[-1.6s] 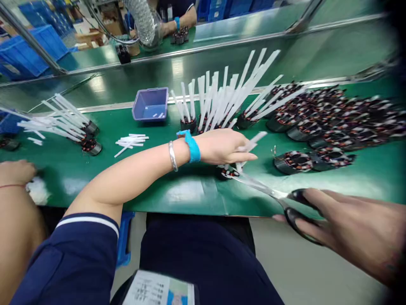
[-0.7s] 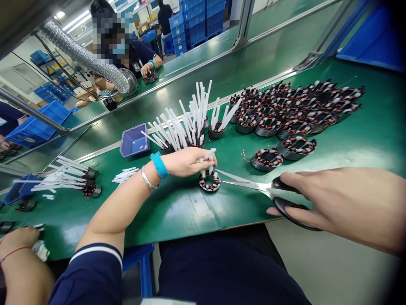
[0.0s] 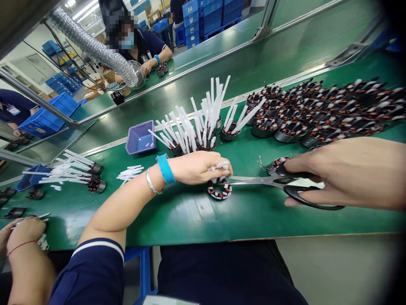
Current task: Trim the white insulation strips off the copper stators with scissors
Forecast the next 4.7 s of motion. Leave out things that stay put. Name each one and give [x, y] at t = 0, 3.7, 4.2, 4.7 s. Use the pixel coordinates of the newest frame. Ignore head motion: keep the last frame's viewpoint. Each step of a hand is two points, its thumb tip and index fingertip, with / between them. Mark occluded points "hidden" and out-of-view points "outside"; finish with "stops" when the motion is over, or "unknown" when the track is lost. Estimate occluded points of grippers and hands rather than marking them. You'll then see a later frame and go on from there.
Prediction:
black-handled scissors: [274, 181] hidden [254, 193] [248, 202]
copper-wound stator: [219, 190] [287, 162] stops
copper-wound stator: hidden [192, 154] [191, 158] [205, 189]
left hand: [229, 174]/[229, 179] [274, 187]/[253, 162] [202, 164]/[192, 156] [220, 207]/[200, 186]

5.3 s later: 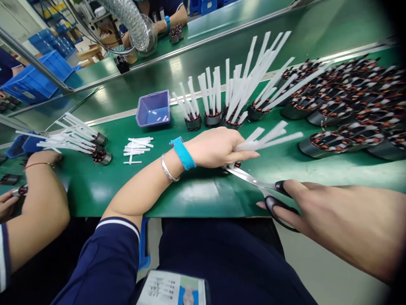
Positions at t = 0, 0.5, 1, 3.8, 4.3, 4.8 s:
black-handled scissors: [266, 190] [285, 191] [307, 192] hidden hidden [278, 193]
copper-wound stator: [231, 166] [225, 164] [232, 161] [303, 147] stops
copper-wound stator: [232, 124] [232, 124] [232, 124] [232, 124] [233, 139] [233, 159]
bunch of white insulation strips: [263, 140] [226, 125] [250, 140] hidden hidden hidden
left hand: [260, 156]/[227, 163] [245, 124]/[226, 133] [257, 154]/[235, 153] [260, 136]/[235, 117] unknown

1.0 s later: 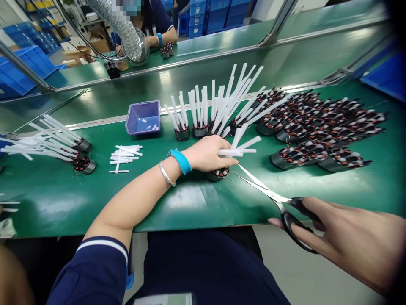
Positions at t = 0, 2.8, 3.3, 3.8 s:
black-handled scissors: [279, 200] hidden hidden [257, 201]
copper-wound stator: [218, 172] [274, 160] stops
copper-wound stator: [217, 136] [217, 136] [218, 150] [220, 170]
left hand: [239, 165]/[221, 164] [241, 149]/[220, 131] unknown

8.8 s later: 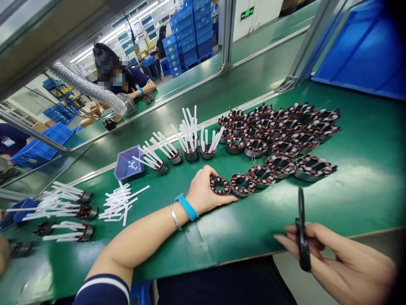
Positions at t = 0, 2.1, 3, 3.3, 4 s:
black-handled scissors: [302, 230] hidden [216, 205] [220, 207] [230, 204]
copper-wound stator: [220, 186] [236, 172] stops
copper-wound stator: [162, 169] [176, 202] [178, 205] [176, 205] [181, 202]
left hand: [239, 200]/[217, 181] [188, 208]/[175, 199] [192, 201]/[172, 200] [184, 195]/[174, 196] [190, 201]/[185, 186]

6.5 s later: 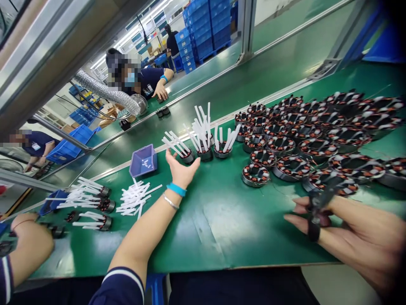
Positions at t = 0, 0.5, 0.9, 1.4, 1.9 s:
black-handled scissors: [317, 208] [263, 214] [229, 218] [220, 214] hidden
copper-wound stator: [187, 158] [196, 197] [192, 201] [185, 202] [186, 199]
bunch of white insulation strips: hidden hidden hidden [188, 173] [157, 158]
left hand: [200, 160]/[177, 149] [202, 210]/[185, 181] [199, 197]/[190, 195] [198, 181]/[185, 190] [167, 155]/[171, 165]

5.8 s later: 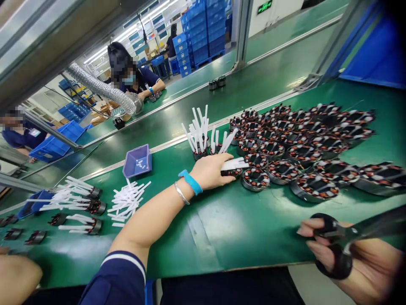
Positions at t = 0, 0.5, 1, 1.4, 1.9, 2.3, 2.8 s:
black-handled scissors: hidden hidden [239, 213] [223, 200] [227, 201] [222, 197] [237, 207]
copper-wound stator: [200, 155] [198, 163] [187, 196] [184, 196] [181, 198] [181, 199] [182, 194]
bunch of white insulation strips: [233, 164] [198, 175] [164, 185] [183, 172] [183, 171] [183, 170] [172, 163]
left hand: [235, 183]/[232, 166] [209, 165]/[195, 162] [191, 205]/[174, 185] [194, 186]/[184, 185] [191, 185]/[184, 186] [190, 185]/[185, 185] [175, 173]/[180, 174]

